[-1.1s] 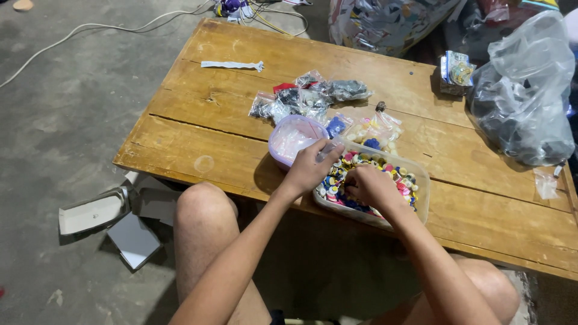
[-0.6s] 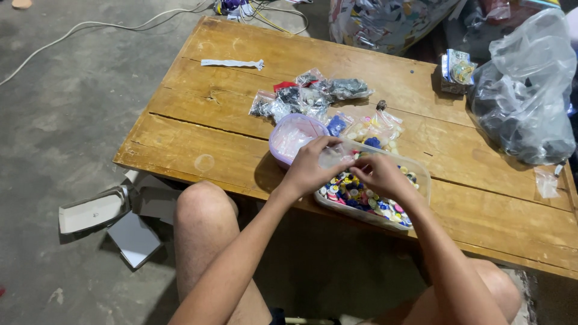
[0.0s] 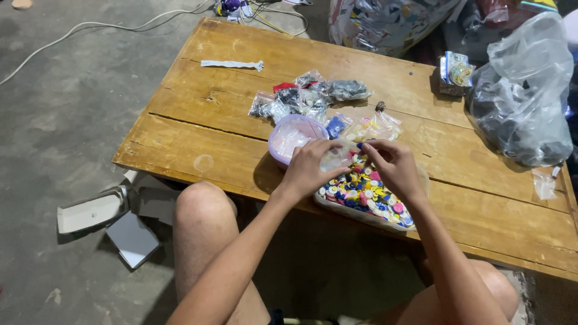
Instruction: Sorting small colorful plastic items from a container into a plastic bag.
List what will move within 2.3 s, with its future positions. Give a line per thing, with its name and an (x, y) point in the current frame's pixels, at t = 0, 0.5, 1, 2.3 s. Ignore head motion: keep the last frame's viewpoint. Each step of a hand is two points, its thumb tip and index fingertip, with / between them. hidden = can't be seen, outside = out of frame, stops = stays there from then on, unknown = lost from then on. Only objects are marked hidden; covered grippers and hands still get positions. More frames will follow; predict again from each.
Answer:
small clear plastic bag: (334, 158) (340, 147) (330, 149) (339, 156)
left hand: (350, 171)/(344, 147) (348, 151)/(341, 142) (346, 149)/(340, 144) (353, 162)/(349, 145)
right hand: (362, 147)/(358, 146) (360, 155)/(358, 149) (361, 185)/(360, 185) (353, 166)/(353, 155)

